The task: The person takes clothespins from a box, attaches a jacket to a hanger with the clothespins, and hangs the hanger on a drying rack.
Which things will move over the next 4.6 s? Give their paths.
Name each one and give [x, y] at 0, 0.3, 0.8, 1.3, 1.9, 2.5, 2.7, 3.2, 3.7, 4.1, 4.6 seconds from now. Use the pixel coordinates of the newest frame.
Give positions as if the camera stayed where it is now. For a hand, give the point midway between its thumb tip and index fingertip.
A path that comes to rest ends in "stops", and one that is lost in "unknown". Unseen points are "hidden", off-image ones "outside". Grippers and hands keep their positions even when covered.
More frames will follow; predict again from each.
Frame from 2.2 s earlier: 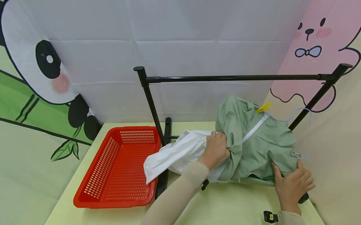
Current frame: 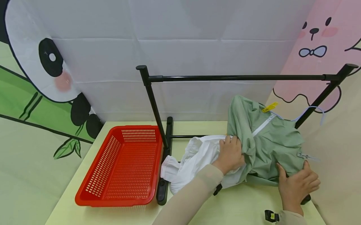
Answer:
green and white jacket pinned to a blue hanger: [257, 146] [254, 146] [251, 145] [247, 145] [241, 144] [236, 144] [235, 145] [232, 147] [229, 148] [228, 149] [226, 149]
left hand: [233, 149] [229, 148] [222, 149] [212, 143] [200, 140] [192, 138] [191, 139] [190, 140] [187, 141] stops
right hand: [287, 162] [286, 161] [285, 161] [284, 161] [281, 160] [277, 160] [276, 160] [273, 161] [268, 161] [267, 161] [265, 161]

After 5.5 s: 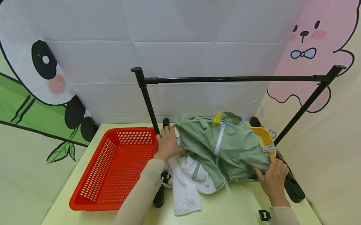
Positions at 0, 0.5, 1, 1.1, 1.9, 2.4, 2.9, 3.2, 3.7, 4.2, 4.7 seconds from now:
green and white jacket pinned to a blue hanger: [219, 150] [217, 151] [215, 151] [215, 151] [214, 152] [214, 152] [214, 153] [213, 153] [212, 154] stops
left hand: [175, 137] [177, 133] [183, 135] [184, 136] [188, 140] [188, 141] [188, 140] [187, 142] [185, 143] [181, 145] [180, 147]
right hand: [256, 160] [254, 160] [251, 160] [251, 160] [250, 160] [249, 160] [248, 160] [247, 161] [246, 161] [245, 161] [243, 160]

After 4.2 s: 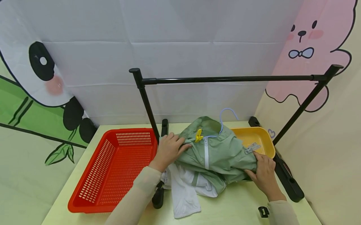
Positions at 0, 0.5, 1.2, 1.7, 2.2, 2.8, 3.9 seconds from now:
left hand: [180, 146] [179, 147] [178, 148] [177, 150] [175, 151] [173, 151] [170, 151]
right hand: [244, 161] [242, 160] [242, 159] [242, 158] [242, 155] [246, 148] [258, 136]

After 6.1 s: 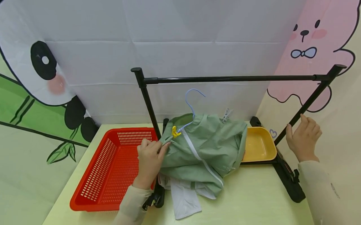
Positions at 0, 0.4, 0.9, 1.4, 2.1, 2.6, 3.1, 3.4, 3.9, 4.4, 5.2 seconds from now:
green and white jacket pinned to a blue hanger: [200, 153] [198, 152] [198, 151] [198, 151] [196, 150] [196, 149] [195, 147] [194, 146] [193, 145] stops
left hand: [161, 149] [159, 149] [159, 150] [158, 150] [156, 149] [155, 146] [153, 142] [152, 139] [151, 137] [150, 135] [150, 132]
right hand: [290, 120] [293, 118] [295, 114] [297, 110] stops

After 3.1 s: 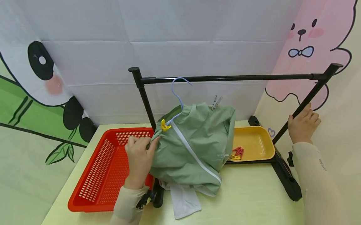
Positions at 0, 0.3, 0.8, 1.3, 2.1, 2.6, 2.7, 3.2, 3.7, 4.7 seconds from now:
left hand: [151, 142] [150, 139] [148, 136] [147, 134] [148, 132] [148, 134] stops

